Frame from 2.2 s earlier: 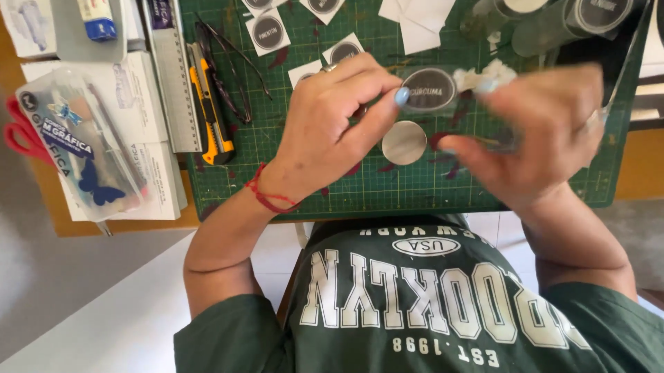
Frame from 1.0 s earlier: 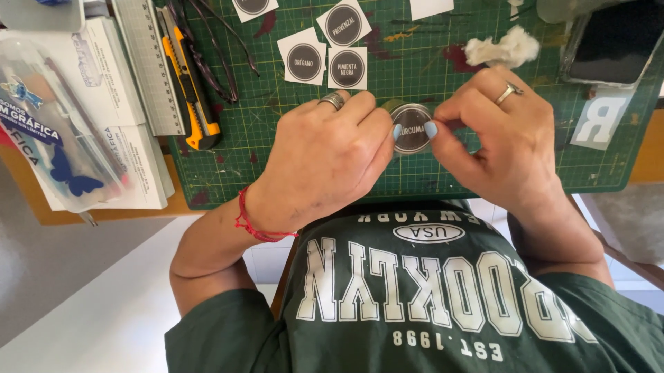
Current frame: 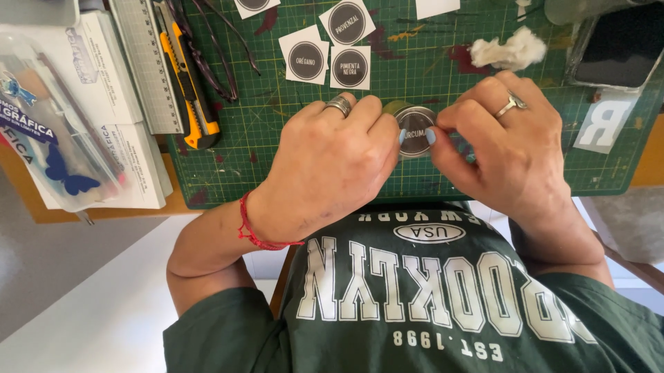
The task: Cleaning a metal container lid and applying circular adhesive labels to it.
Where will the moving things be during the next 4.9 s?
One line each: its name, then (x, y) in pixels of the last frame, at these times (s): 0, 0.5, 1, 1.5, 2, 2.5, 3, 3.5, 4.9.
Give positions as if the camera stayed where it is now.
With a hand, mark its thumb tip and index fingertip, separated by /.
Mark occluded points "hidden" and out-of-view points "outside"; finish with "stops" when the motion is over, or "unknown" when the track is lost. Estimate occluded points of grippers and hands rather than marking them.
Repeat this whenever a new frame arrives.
left hand: (385, 120)/(366, 154) (384, 121)/(366, 157) (384, 120)/(366, 155) (383, 120)/(367, 155) (380, 119)/(365, 156) (383, 119)/(368, 155) (379, 117)/(366, 155) (405, 137)/(353, 134) (408, 146)/(414, 111)
right hand: (438, 117)/(452, 127) (438, 119)/(450, 128) (440, 120)/(452, 129) (440, 122)/(451, 131) (439, 122)/(452, 132) (438, 122)/(452, 133) (437, 122)/(451, 134) (430, 127)/(464, 127) (419, 192)/(420, 119)

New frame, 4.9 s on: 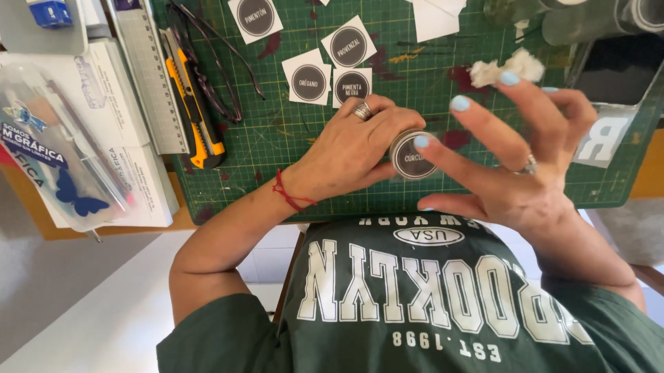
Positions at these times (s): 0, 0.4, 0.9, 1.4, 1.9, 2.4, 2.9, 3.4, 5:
round black CÚRCUMA label: (415, 155) (417, 155) (418, 155) (417, 156) (418, 155) (418, 153) (419, 152) (421, 152) (406, 123)
spice jar with metal lid and yellowish contents: (414, 153) (415, 152) (416, 153) (416, 154) (417, 153) (417, 152) (418, 151) (420, 151) (406, 125)
left hand: (410, 159)/(416, 126) (410, 152)/(417, 128) (416, 161)/(417, 128) (412, 157)/(416, 126) (415, 156)/(416, 128) (400, 156)/(417, 121) (398, 152)/(421, 118) (405, 158)/(421, 123) (418, 144)/(420, 84)
right hand: (423, 213)/(423, 141) (411, 237)/(408, 171) (434, 237)/(434, 170) (424, 208)/(421, 131) (423, 244)/(413, 170) (401, 226)/(400, 147) (393, 233)/(393, 144) (402, 231)/(400, 149) (513, 175)/(507, 120)

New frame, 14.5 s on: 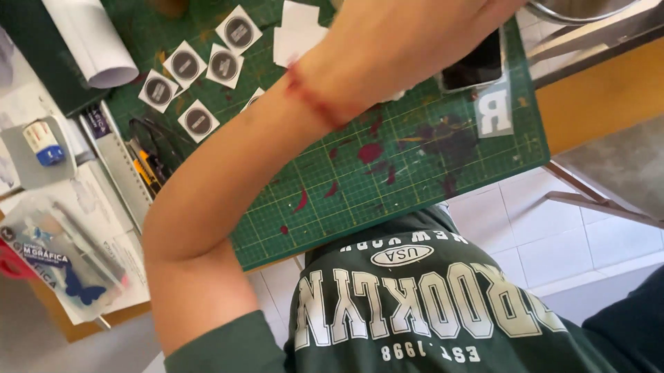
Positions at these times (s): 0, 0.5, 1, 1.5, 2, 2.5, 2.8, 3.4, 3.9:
spice jar with silver metal lid: hidden hidden (339, 82) (318, 152) (324, 153) (329, 154) (332, 161) stops
white cotton wad: hidden hidden (387, 94) (360, 100) (328, 106) (328, 106) (333, 105) (343, 103) (350, 102)
small white handwritten label: hidden hidden hidden (312, 157) (310, 162) (305, 129) (303, 110) (298, 76) (298, 76)

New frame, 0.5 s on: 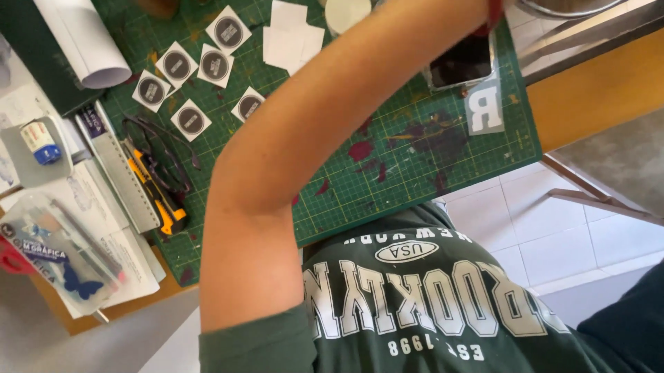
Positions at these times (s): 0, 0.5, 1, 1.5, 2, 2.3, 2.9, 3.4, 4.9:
spice jar with silver metal lid: hidden (306, 87) (300, 157) (305, 157) (311, 159) (314, 165) (315, 166) (315, 168) (310, 164)
white cotton wad: hidden (353, 96) (337, 104) (302, 112) (302, 112) (308, 111) (319, 108) (328, 106) (265, 186)
small white handwritten label: hidden hidden (294, 162) (290, 166) (285, 135) (282, 117) (277, 84) stops

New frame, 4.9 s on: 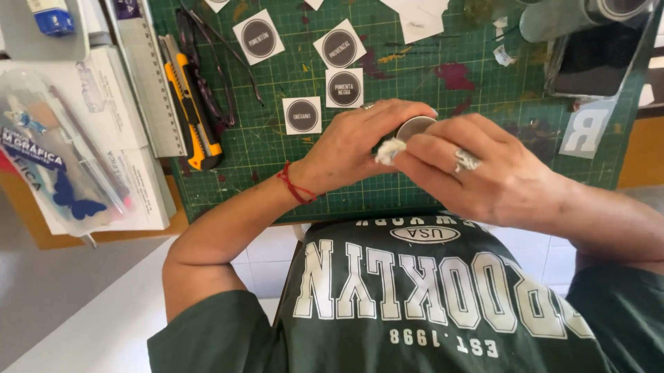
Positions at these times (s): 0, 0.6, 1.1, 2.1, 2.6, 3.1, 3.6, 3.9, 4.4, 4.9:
white cotton wad: (391, 152) (417, 150) (406, 150) (396, 154) (402, 156) (434, 162) (435, 135) (422, 123) (389, 132) (408, 151)
left hand: (422, 156)/(430, 115) (422, 165)/(431, 118) (420, 163)/(430, 117) (421, 164)/(430, 117) stops
right hand: (415, 153)/(406, 147) (438, 156)/(424, 152) (426, 156)/(416, 151) (415, 161)/(408, 154) (418, 167)/(408, 155) (460, 162)/(443, 160) (454, 140)/(448, 130) (430, 129)/(433, 124) (416, 133)/(410, 134) (431, 152)/(419, 150)

